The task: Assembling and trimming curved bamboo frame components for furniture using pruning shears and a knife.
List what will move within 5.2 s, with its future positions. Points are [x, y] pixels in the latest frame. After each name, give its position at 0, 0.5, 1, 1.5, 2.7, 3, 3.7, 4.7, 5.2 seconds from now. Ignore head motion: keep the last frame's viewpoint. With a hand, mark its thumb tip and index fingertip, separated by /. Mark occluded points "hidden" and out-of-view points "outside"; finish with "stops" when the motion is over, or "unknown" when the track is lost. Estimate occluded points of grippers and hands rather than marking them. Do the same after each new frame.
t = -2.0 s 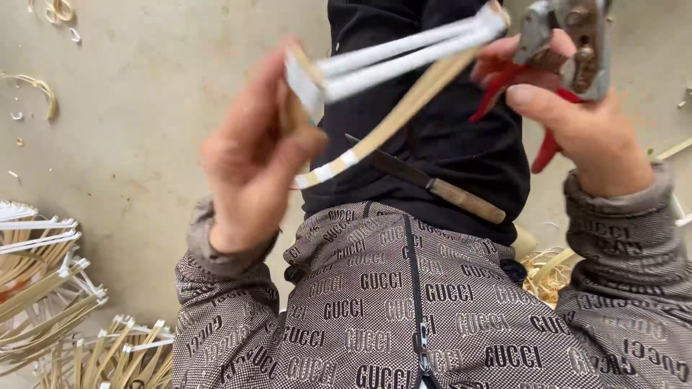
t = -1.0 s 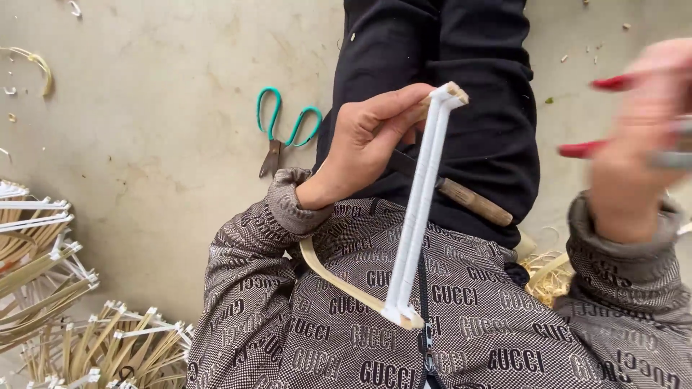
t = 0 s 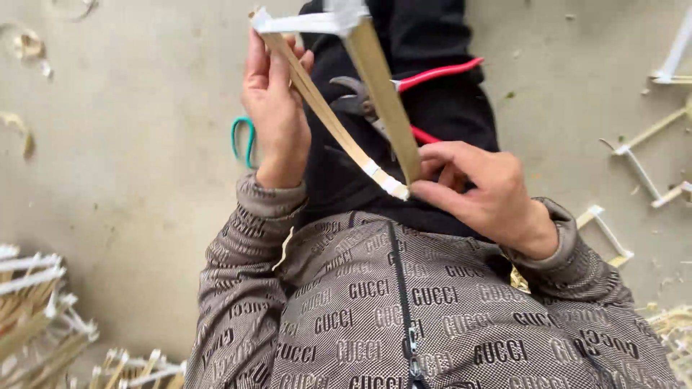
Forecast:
red-handled pruning shears: [391, 103] [391, 103] [391, 103] [391, 103] [391, 103] [389, 102] [583, 97] [432, 158] [432, 156]
curved bamboo frame with white crossbar: [346, 108] [587, 134] outside hidden hidden hidden hidden hidden hidden
curved bamboo frame with white crossbar: hidden hidden outside [640, 111] [378, 173] [249, 162] [361, 231] [356, 244] [370, 258]
left hand: [280, 47]/[267, 20] [328, 51]/[320, 10] [333, 77]/[332, 40] [472, 153]/[492, 74] [223, 79]/[209, 35] [255, 85]/[265, 50] [351, 147]/[360, 122] [366, 162]/[378, 133] [368, 169]/[384, 144]

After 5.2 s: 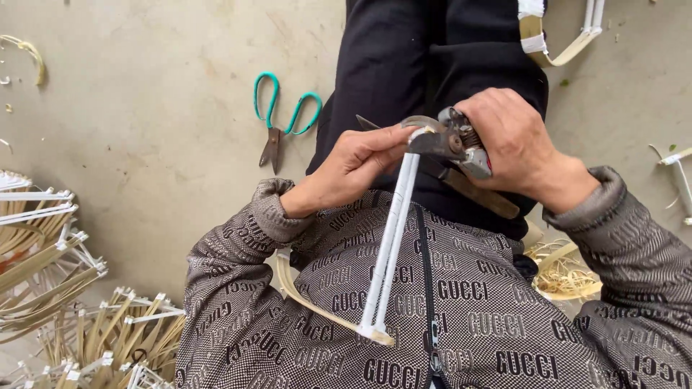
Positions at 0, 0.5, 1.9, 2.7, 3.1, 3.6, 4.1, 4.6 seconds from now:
red-handled pruning shears: [465, 143] [511, 76] [573, 129] [427, 103] stops
curved bamboo frame with white crossbar: [387, 243] [344, 146] [415, 251] [394, 166] [667, 120] hidden hidden hidden
curved bamboo frame with white crossbar: [560, 38] [560, 38] [560, 38] [560, 38] [560, 38] [575, 44] [603, 126] [488, 111]
left hand: [398, 149]/[422, 123] [302, 79]/[306, 47] [417, 136]/[438, 122] [277, 39]/[291, 16] [384, 61]/[390, 12] [428, 80]/[446, 39] [440, 113]/[499, 90] [343, 25]/outside
right hand: [449, 147]/[459, 113] [475, 102]/[483, 79] [531, 118]/[540, 86] [443, 144]/[447, 81] outside [586, 49]/[560, 55] [551, 120]/[529, 87] [485, 180]/[502, 124]

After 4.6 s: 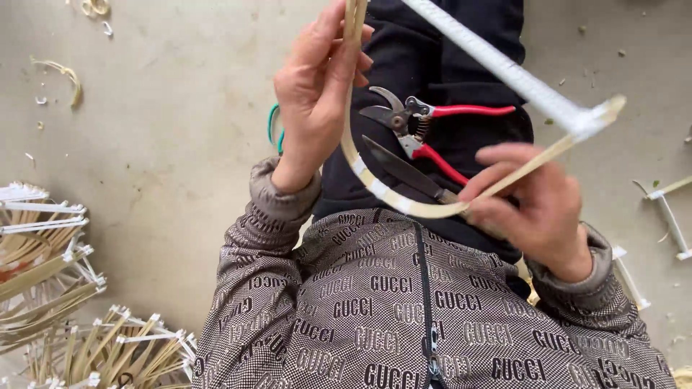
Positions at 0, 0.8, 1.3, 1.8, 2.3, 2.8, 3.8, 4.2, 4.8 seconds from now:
red-handled pruning shears: [424, 128] [457, 102] [481, 162] [487, 170] [572, 147] [575, 133] [488, 136] [562, 119] [443, 95]
curved bamboo frame with white crossbar: [476, 108] [345, 179] [386, 227] [389, 233] [388, 208] [387, 209] [374, 219] [375, 199] [387, 220]
left hand: [355, 50]/outside [382, 119]/[399, 97] [415, 153]/[427, 134] [416, 150]/[430, 135] [418, 149]/[432, 135] [415, 148]/[430, 138] [407, 147]/[421, 133] [407, 142]/[425, 130] [418, 171]/[430, 165]
right hand: [478, 191]/[492, 141] [460, 145]/[466, 77] [467, 170]/[473, 145] [466, 181]/[465, 151] [467, 184]/[464, 157] [486, 167]/[484, 147] [486, 132]/[495, 90] [504, 140]/[525, 87] [452, 153]/[446, 111]

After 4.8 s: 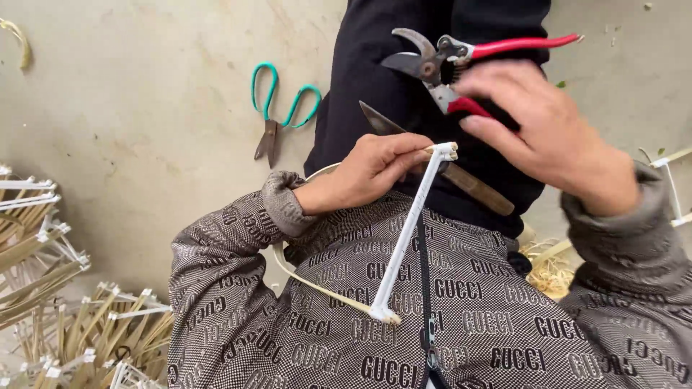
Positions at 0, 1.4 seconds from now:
red-handled pruning shears: [460, 70] [483, 78]
curved bamboo frame with white crossbar: [405, 232] [364, 204]
left hand: [425, 155]/[438, 149] [388, 128]/[405, 100]
right hand: [464, 137]/[462, 89] [481, 105]/[490, 57]

